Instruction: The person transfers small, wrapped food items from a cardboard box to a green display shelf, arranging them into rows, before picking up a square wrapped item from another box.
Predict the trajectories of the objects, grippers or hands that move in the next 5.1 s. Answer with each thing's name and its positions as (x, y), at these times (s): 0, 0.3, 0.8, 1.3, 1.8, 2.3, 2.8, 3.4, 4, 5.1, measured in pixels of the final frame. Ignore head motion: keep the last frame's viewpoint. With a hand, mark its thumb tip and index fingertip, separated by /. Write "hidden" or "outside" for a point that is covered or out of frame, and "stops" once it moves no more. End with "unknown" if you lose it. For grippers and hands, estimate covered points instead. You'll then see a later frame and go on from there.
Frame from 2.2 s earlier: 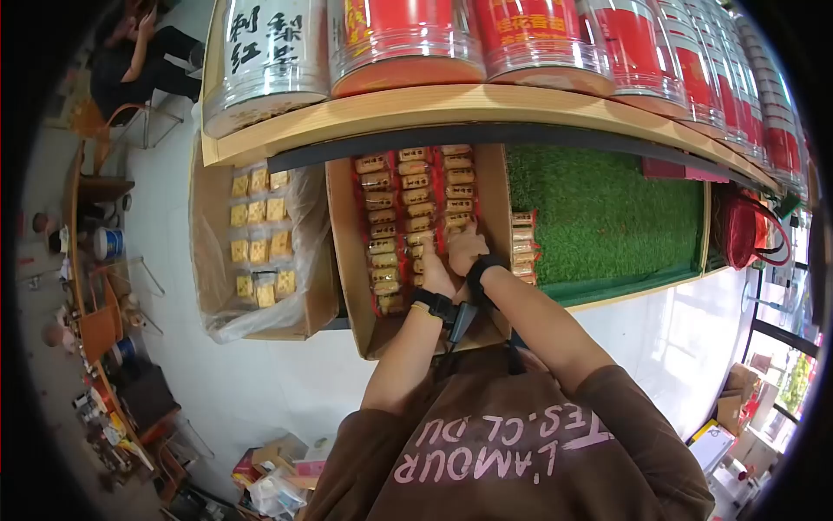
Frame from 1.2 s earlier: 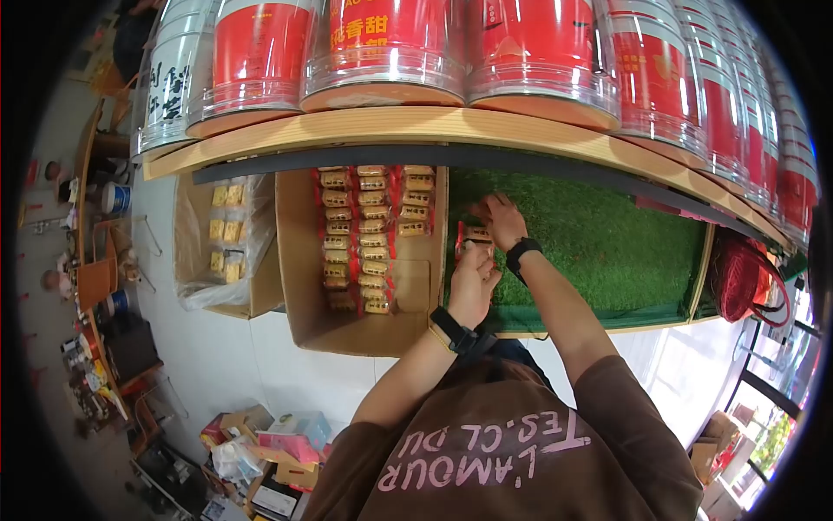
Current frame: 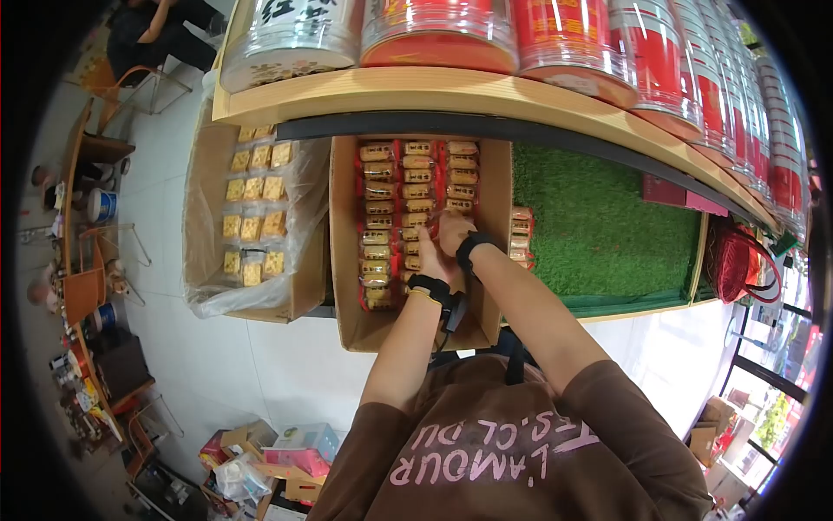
red-edged wrapped pastry: (452, 219) (451, 219) (460, 209) (526, 194) (513, 198) (522, 197) stops
red-edged wrapped pastry: (458, 204) (458, 204) (458, 204) (458, 204) (458, 204) (459, 205) (459, 205) (477, 187) (518, 184) (523, 183)
left hand: (420, 222)/(451, 217) (415, 225)/(453, 221) (429, 221)/(466, 213) (536, 209)/(541, 216) (505, 232)/(526, 230) (425, 207)/(450, 209) (415, 207)/(450, 204) (441, 195)/(478, 181) (505, 210)/(521, 207) (422, 201)/(453, 197)
right hand: (443, 233)/(447, 223) (444, 230)/(445, 217) (473, 220)/(466, 206) (531, 200)/(529, 186) (520, 196)/(514, 187) (446, 202)/(442, 192) (446, 224)/(454, 209) (488, 199)/(487, 176) (520, 183)/(520, 171) (450, 201)/(453, 182)

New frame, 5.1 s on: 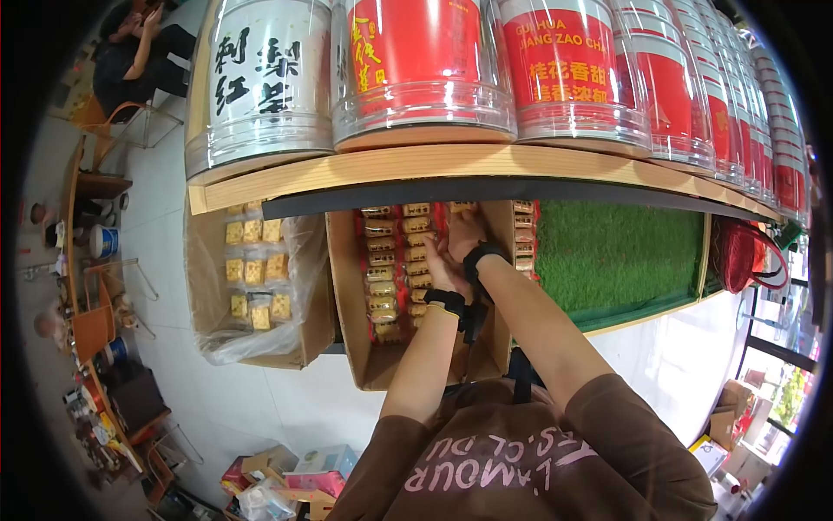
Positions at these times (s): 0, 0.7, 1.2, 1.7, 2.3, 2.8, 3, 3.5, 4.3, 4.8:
red-edged wrapped pastry: (462, 219) (521, 211) hidden hidden hidden (523, 196) (523, 196) hidden hidden hidden
red-edged wrapped pastry: (462, 207) (462, 207) (462, 207) (462, 207) (459, 208) (455, 203) (457, 201) (545, 198) hidden hidden
left hand: (422, 236)/(454, 227) (502, 229)/(525, 211) (534, 224)/(544, 224) (485, 244)/(510, 233) (430, 225)/(462, 208) (417, 229)/(457, 210) (414, 243)/(456, 218) (531, 212)/(547, 204) (548, 233)/(554, 221) (407, 250)/(434, 233)
right hand: (451, 233)/(453, 212) (532, 222)/(529, 196) (517, 191)/(517, 182) (538, 189)/(537, 176) (444, 221)/(451, 205) (449, 219)/(448, 197) (460, 219)/(452, 196) (560, 204)/(553, 185) (529, 181)/(528, 173) (462, 215)/(457, 199)

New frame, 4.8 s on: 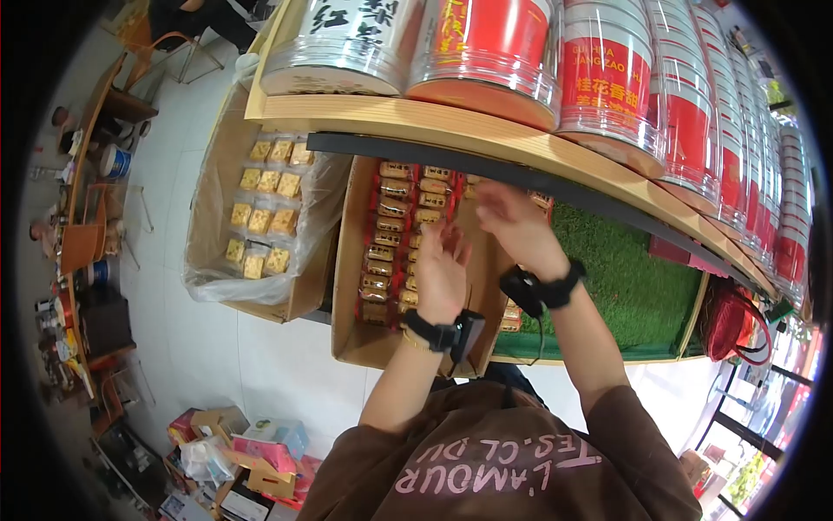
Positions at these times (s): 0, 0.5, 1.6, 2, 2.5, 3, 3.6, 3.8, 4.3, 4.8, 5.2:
red-edged wrapped pastry: hidden (475, 201) (558, 211) hidden hidden hidden hidden hidden hidden (544, 187) (544, 187)
red-edged wrapped pastry: hidden hidden hidden hidden hidden hidden hidden hidden (541, 294) (544, 325) (535, 325)
left hand: (421, 227)/(449, 220) (463, 210)/(471, 201) (571, 224)/(572, 213) (553, 213)/(554, 209) (563, 234)/(566, 226) (443, 212)/(454, 209) (439, 206)/(462, 203) (438, 210)/(460, 203) (537, 311)/(545, 294) (549, 342)/(549, 339) (535, 347)/(533, 343)
right hand: (481, 207)/(479, 192) (467, 198)/(470, 188) (563, 221)/(562, 198) (554, 200)/(554, 192) (553, 196)/(553, 188) (475, 194)/(475, 180) (460, 191)/(466, 179) (457, 194)/(460, 180) (549, 293)/(538, 274) (553, 337)/(547, 320) (542, 330)/(536, 319)

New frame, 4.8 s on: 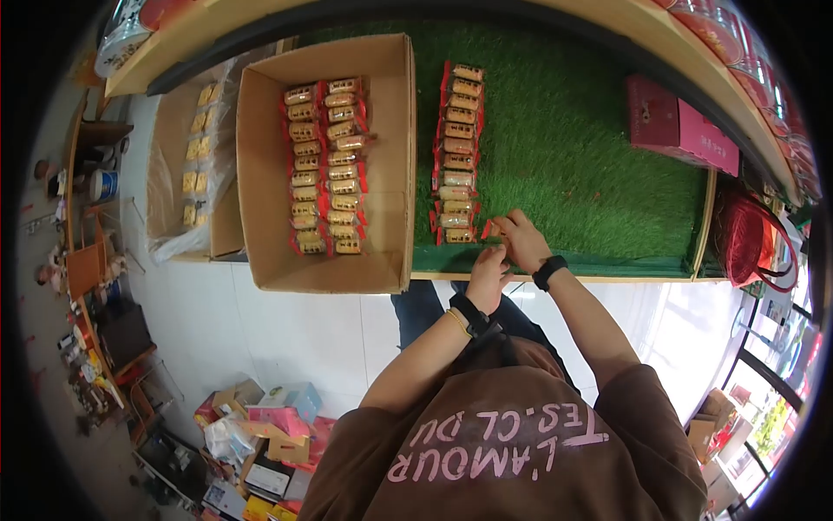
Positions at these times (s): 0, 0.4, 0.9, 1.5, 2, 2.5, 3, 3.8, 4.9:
red-edged wrapped pastry: (346, 246) (346, 246) (346, 246) (346, 246) (346, 246) (346, 246) (345, 245) (350, 224) (491, 220)
left hand: (501, 246)/(504, 245) (488, 256)/(488, 253) (478, 258)/(479, 256) (453, 256)/(460, 256) (405, 250)/(428, 242) (290, 203)/(319, 208) (322, 201)/(346, 207) (332, 224)/(343, 208) (452, 234)/(427, 214)
right hand: (510, 242)/(498, 222) (499, 237)/(489, 224) (487, 234)/(486, 215) (489, 235)/(499, 214) (484, 217)/(495, 197) (329, 209)/(335, 206) (356, 240)/(359, 243) (378, 226)/(371, 215) (501, 228)/(496, 211)

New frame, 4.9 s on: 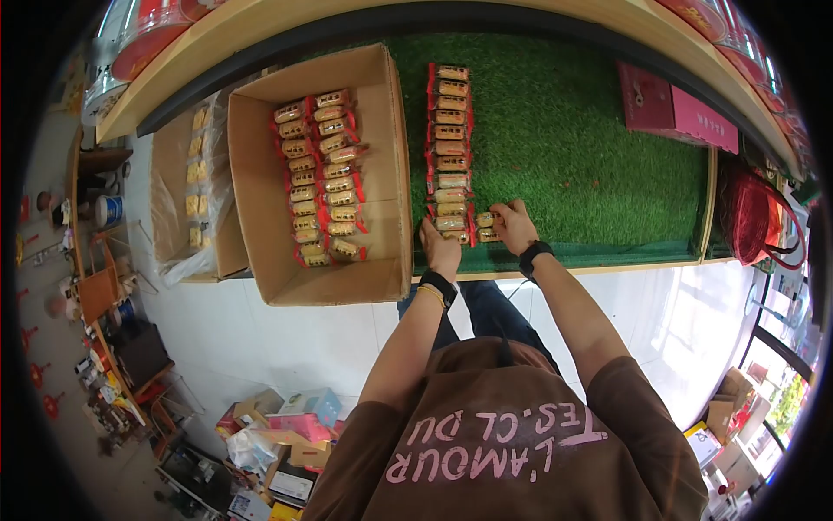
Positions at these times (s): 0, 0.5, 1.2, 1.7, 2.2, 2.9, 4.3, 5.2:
red-edged wrapped pastry: (344, 247) (344, 247) (342, 250) (356, 246) (343, 244) (381, 209) (490, 204) (490, 204)
left hand: (451, 236)/(425, 218) (476, 253)/(454, 227) (302, 216)/(323, 227) (311, 212)/(324, 225) (312, 209)/(327, 235) (358, 220)/(345, 187) (475, 232)/(445, 204) (317, 205)/(334, 222)
right hand: (499, 226)/(493, 209) (497, 212)/(501, 192) (338, 254)/(344, 244) (350, 267)/(362, 257) (335, 268)/(345, 255) (389, 227)/(386, 206) (501, 184)/(507, 166) (349, 233)/(354, 224)

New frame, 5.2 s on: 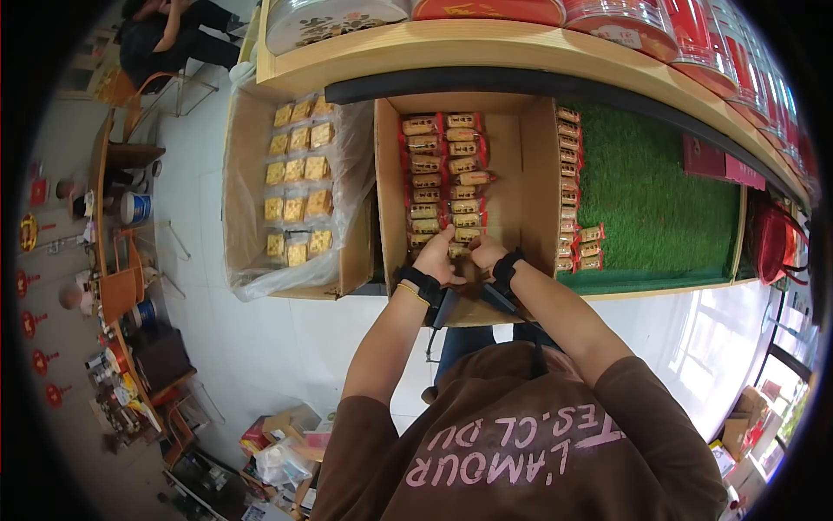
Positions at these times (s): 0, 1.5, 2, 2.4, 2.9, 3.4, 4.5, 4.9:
red-edged wrapped pastry: (462, 249) (595, 219) (584, 219) (584, 220) (588, 220) stops
red-edged wrapped pastry: (466, 234) (466, 234) (466, 234) (466, 234) (466, 234) (466, 235) (613, 204) (595, 202)
left hand: (452, 225)/(457, 243) (577, 224)/(563, 218) (553, 221)/(535, 227) (560, 223)/(538, 229) (572, 243)/(547, 226) (453, 208)/(458, 223) (618, 217)/(601, 203) (572, 212)/(560, 212)
right hand: (466, 254)/(467, 246) (610, 217)/(606, 209) (601, 212)/(600, 210) (601, 214)/(601, 211) (624, 228)/(618, 208) (476, 229)/(472, 228) (627, 203)/(624, 193) (606, 197)/(606, 193)

